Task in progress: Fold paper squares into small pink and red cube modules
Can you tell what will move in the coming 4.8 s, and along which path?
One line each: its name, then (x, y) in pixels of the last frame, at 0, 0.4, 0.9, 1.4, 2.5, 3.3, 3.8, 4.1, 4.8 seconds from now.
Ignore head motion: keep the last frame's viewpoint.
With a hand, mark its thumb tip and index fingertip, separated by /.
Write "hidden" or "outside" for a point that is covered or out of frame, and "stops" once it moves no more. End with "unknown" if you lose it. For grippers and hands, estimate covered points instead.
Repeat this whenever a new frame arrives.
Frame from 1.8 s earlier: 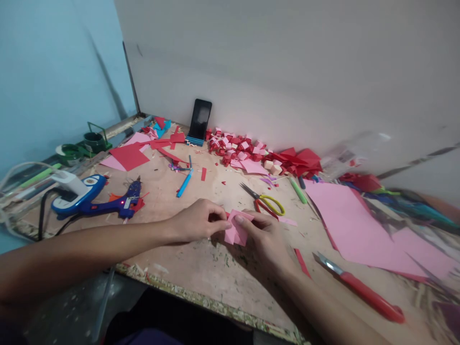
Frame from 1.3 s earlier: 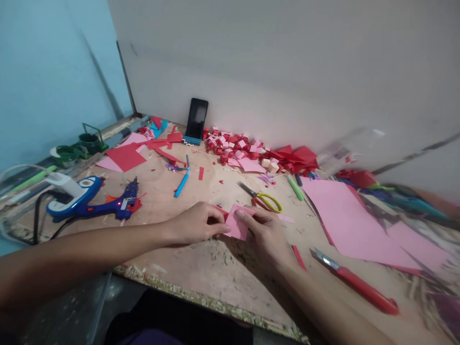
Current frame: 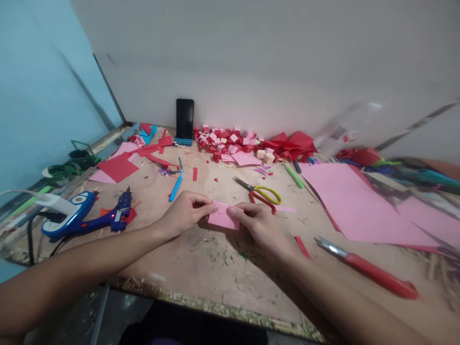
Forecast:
small creased pink paper square: (224, 216) (226, 215) (224, 218) (223, 219) (222, 216) (224, 221) (233, 209) (226, 220) (225, 211)
left hand: (220, 208)/(214, 218) (217, 205)/(217, 215) (213, 206)/(220, 207) (217, 203)/(213, 216) (219, 209)/(210, 221) (221, 217)/(213, 226) (218, 207)/(212, 220) (221, 209)/(218, 219) (221, 214)/(224, 198)
right hand: (229, 208)/(230, 223) (230, 205)/(231, 218) (227, 209)/(232, 223) (226, 211)/(230, 224) (228, 208)/(234, 220) (227, 211)/(227, 221) (238, 201)/(244, 214) (231, 207)/(234, 221) (229, 207)/(233, 219)

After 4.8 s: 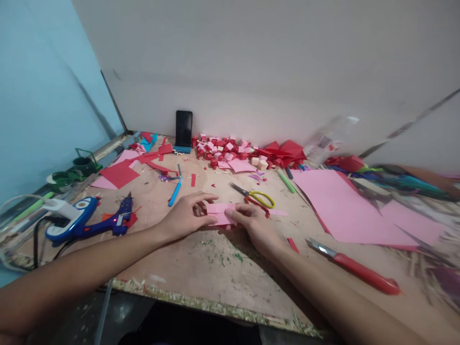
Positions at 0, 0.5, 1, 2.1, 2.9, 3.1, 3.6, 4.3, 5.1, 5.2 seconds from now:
small creased pink paper square: (221, 214) (220, 214) (218, 215) (224, 212) (227, 215) (226, 214) (223, 203) (219, 198) (226, 201) (224, 203)
left hand: (217, 216)/(220, 202) (212, 203)/(215, 209) (211, 203)/(210, 209) (219, 224)/(224, 213) (221, 219)/(223, 218) (221, 217)/(223, 215) (217, 207)/(217, 210) (215, 203)/(212, 208) stops
right hand: (224, 210)/(228, 220) (219, 220)/(219, 224) (217, 224)/(217, 225) (224, 209)/(225, 218) (223, 211)/(220, 214) (224, 210)/(219, 215) (230, 203)/(227, 191) (229, 210)/(239, 207) (233, 208)/(235, 211) (233, 208)/(235, 212)

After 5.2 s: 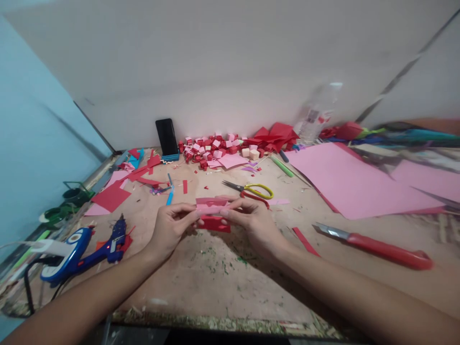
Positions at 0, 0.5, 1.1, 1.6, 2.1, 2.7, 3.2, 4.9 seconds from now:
small creased pink paper square: (213, 206) (210, 212) (210, 218) stops
left hand: (202, 211)/(201, 214) (208, 214)/(211, 215) (209, 216)/(214, 221) (206, 213)/(211, 220) (205, 212)/(208, 218) (205, 211)/(209, 216) (212, 219)/(209, 232) (210, 220)/(212, 223)
right hand: (220, 209)/(225, 213) (215, 213)/(222, 212) (211, 218)/(214, 216) (210, 218)/(213, 221) (209, 217)/(212, 227) (208, 219)/(212, 228) (206, 219)/(215, 230) unknown

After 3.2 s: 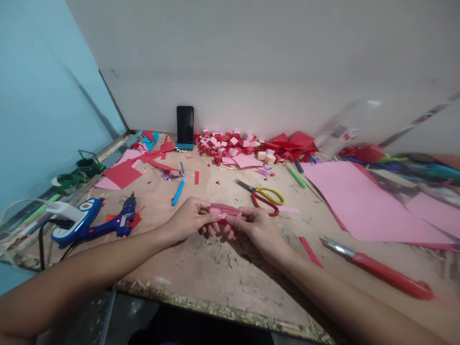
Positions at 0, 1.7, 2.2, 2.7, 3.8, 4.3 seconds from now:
left hand: (227, 214)/(221, 226) (222, 214)/(224, 218) (224, 214)/(226, 215) (228, 218)/(228, 222) (232, 234)/(219, 215) (222, 222)/(221, 204)

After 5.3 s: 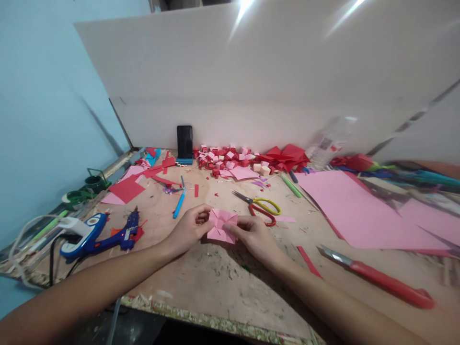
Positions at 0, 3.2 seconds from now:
left hand: (218, 223)/(221, 218) (221, 224)/(214, 225)

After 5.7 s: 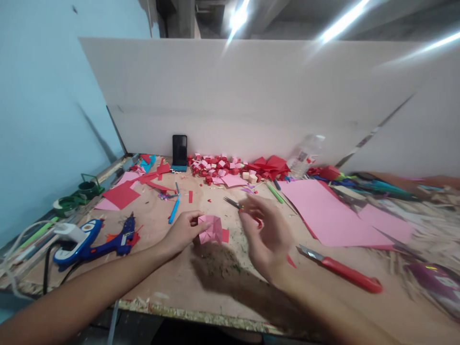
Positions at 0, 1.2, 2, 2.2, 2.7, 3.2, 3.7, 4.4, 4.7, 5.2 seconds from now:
small creased pink paper square: (211, 229) (212, 225) (215, 224) (216, 223) (216, 223) (217, 222) (213, 221) (204, 215) (207, 217) (209, 220)
left hand: (213, 223)/(210, 227) (213, 222)/(210, 226) (208, 220)/(204, 214) (207, 221)/(209, 220) (208, 221)/(209, 222) (206, 220)/(205, 225) (207, 218)/(203, 213) (205, 214)/(205, 215) (207, 216)/(206, 218) (210, 219)/(207, 221)
right hand: (233, 214)/(236, 194) (216, 224)/(217, 232) (216, 223)/(220, 234) (217, 223)/(221, 234) (216, 223)/(221, 235) (217, 223)/(222, 235) (218, 222)/(222, 235) (221, 221)/(219, 223) (220, 220)/(216, 219) (218, 222)/(221, 225)

